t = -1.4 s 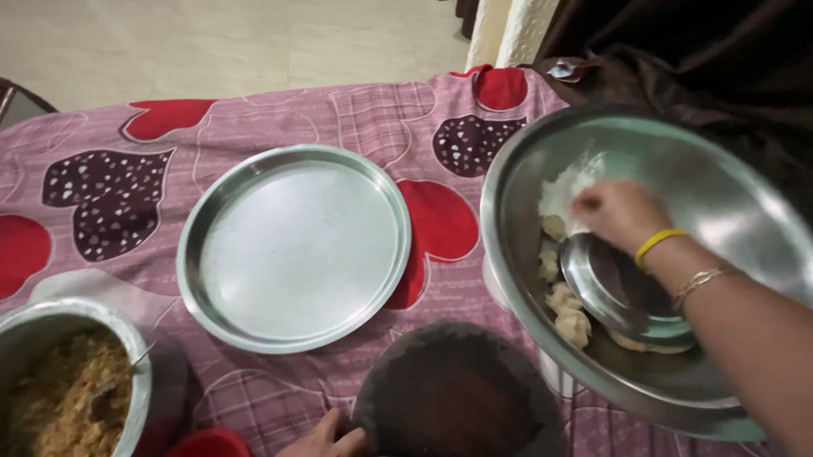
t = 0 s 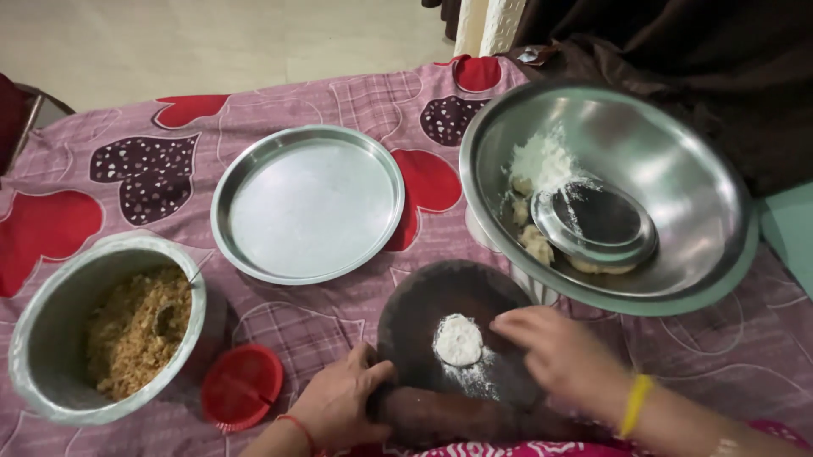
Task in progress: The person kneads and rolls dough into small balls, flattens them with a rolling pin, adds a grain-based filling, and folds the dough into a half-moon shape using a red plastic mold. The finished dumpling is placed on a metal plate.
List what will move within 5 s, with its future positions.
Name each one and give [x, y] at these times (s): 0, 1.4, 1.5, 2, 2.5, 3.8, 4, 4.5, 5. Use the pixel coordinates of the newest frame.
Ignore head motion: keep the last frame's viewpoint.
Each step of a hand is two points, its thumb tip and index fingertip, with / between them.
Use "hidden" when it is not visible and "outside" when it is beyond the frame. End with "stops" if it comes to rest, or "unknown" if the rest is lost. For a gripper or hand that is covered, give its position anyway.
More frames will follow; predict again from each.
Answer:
piece of pale dough: [457, 340] [461, 349] [464, 342] [586, 109] [482, 272] [451, 340] stops
dark wooden rolling pin: [464, 418] [472, 408] [474, 408] [470, 399] [470, 406] [455, 362] [450, 330] [457, 351] [466, 358]
left hand: [386, 432]/[392, 379] [411, 429]/[407, 381] [411, 424]/[408, 379] [404, 391]/[413, 370] [412, 421]/[410, 375] [419, 366]/[383, 295] [412, 305]/[371, 250] [425, 344]/[383, 277] [427, 358]/[386, 308]
right hand: [526, 356]/[500, 330] [467, 349]/[459, 325] [471, 344]/[470, 325] [588, 129]/[598, 121] [491, 274]/[487, 253] [496, 346]/[494, 282] [491, 319]/[494, 257] [497, 350]/[497, 274] [505, 371]/[507, 295]

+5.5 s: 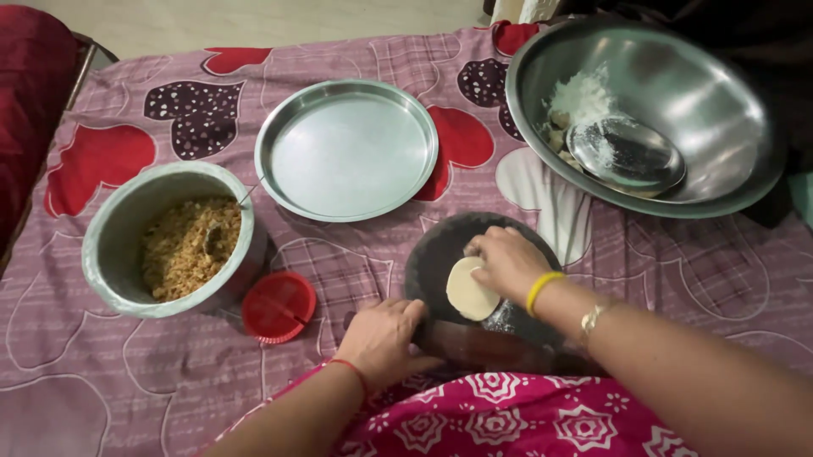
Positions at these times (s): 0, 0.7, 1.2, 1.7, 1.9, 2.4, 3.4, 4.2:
piece of pale dough: [473, 288] [468, 264] [468, 264] [468, 264] [468, 264] [468, 264] [468, 264] [473, 286]
dark wooden rolling pin: [485, 347] [484, 352] [478, 302] [474, 299] [472, 311] [465, 293] [460, 241] [482, 364]
round dark rolling board: [484, 289] [483, 290] [470, 268] [475, 274] [472, 278] [468, 287] stops
left hand: [434, 361]/[416, 320] [437, 373]/[409, 336] [434, 323]/[407, 290] [425, 320]/[403, 284] [422, 329]/[402, 290] [428, 297]/[406, 246] [431, 220]/[395, 162] [428, 383]/[414, 342]
right hand: [477, 273]/[470, 251] [547, 300]/[546, 265] [534, 271]/[536, 240] [510, 238]/[508, 213] [506, 240]/[505, 209] [522, 268]/[531, 271] [493, 224]/[506, 174] [468, 260]/[470, 242]

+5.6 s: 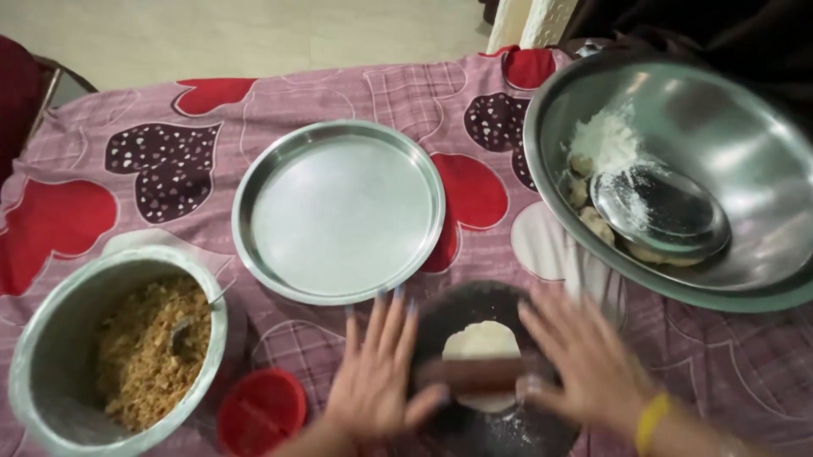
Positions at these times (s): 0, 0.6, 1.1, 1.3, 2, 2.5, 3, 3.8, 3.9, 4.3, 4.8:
piece of pale dough: [483, 358] [483, 358] [483, 358] [483, 358] [483, 358] [483, 358] [483, 358] [483, 358] [483, 358] [492, 378] [493, 415]
dark wooden rolling pin: [483, 376] [472, 353] [479, 417] [487, 436] outside [491, 329] [482, 338] [499, 426] [498, 427] outside outside
left hand: [445, 379]/[410, 295] [440, 364]/[399, 280] [429, 444]/[406, 382] outside/[410, 417] outside/[428, 441] [454, 309]/[422, 235] [444, 340]/[403, 259] [449, 453]/[417, 385] [445, 456]/[413, 410] outside outside
right hand: [520, 368]/[528, 292] [505, 361]/[512, 279] [522, 452]/[536, 369] [513, 356]/[505, 316] [546, 383]/[557, 376] [539, 301]/[556, 274] [519, 334]/[528, 271] outside/[554, 364] outside/[554, 368] [499, 339]/[494, 313] [516, 377]/[518, 367]

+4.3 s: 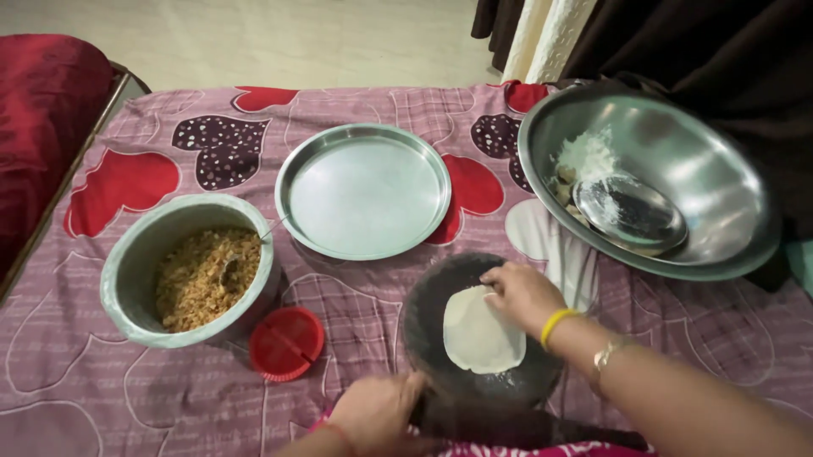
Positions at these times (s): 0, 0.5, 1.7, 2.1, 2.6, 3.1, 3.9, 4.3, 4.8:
dark wooden rolling pin: [485, 421] [505, 430] [484, 301] [479, 370] [494, 428] [505, 430] [475, 331] [480, 308] [476, 377]
left hand: [435, 443]/[419, 391] [458, 449]/[433, 402] [458, 281]/[435, 220] [437, 391]/[419, 340] [445, 456]/[430, 400] [449, 450]/[428, 399] [443, 336]/[419, 264] [445, 295]/[418, 228] [427, 392]/[408, 358]
right hand: [491, 305]/[488, 285] [502, 323]/[505, 321] [526, 292]/[541, 241] [516, 416]/[529, 333] [495, 301]/[498, 285] [512, 325]/[512, 320] [517, 335]/[525, 296] [515, 293]/[527, 244] [519, 404]/[533, 336]

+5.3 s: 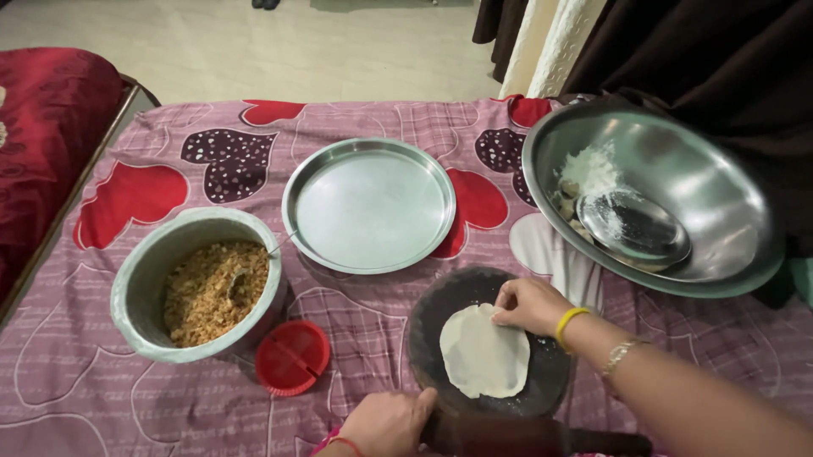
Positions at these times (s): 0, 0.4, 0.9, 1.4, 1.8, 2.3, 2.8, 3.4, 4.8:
piece of pale dough: [484, 352] [487, 358] [489, 337] [489, 337] [489, 337] [489, 337] [489, 337] [484, 342] [495, 328]
dark wooden rolling pin: [495, 433] [511, 439] [493, 371] [488, 316] [494, 382] [480, 343] [511, 433] [516, 427] [482, 366]
left hand: [422, 447]/[423, 403] [437, 450]/[434, 408] [445, 384]/[433, 337] [451, 317]/[431, 255] [433, 385]/[434, 347] [450, 364]/[422, 304] [446, 425]/[443, 402] [448, 415]/[449, 404] [440, 383]/[427, 324]
right hand: [495, 320]/[502, 313] [490, 340]/[490, 340] [563, 363]/[571, 361] [540, 280]/[545, 273] [553, 359]/[552, 344] [524, 307]/[524, 264] [535, 332]/[522, 291] [485, 315]/[488, 308] [521, 382]/[534, 338]

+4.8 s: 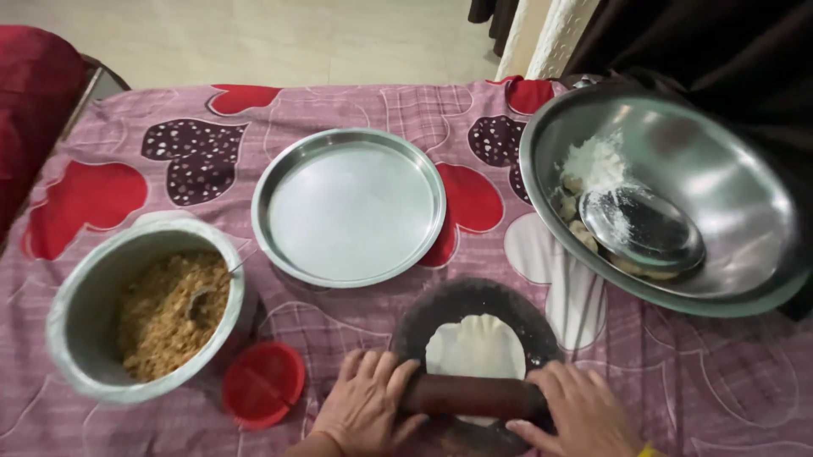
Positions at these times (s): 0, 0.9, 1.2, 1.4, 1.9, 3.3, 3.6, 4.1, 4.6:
dark wooden rolling pin: [473, 397] [492, 389] [491, 402] [481, 342] [483, 407] [482, 379] [475, 326] [489, 425] [491, 385]
left hand: [426, 419]/[411, 349] [452, 427]/[428, 368] [451, 429]/[429, 367] [440, 328]/[419, 265] [426, 432]/[417, 373] [447, 388]/[415, 317] [431, 298]/[400, 243] [438, 456]/[417, 401] [450, 402]/[411, 325]
right hand: [516, 416]/[531, 363] [548, 359]/[558, 349] [556, 376]/[562, 363] [535, 301]/[546, 291] [531, 429]/[541, 379] [532, 370]/[547, 337] [513, 286]/[529, 269] [547, 448]/[555, 394] [535, 395]/[550, 349]

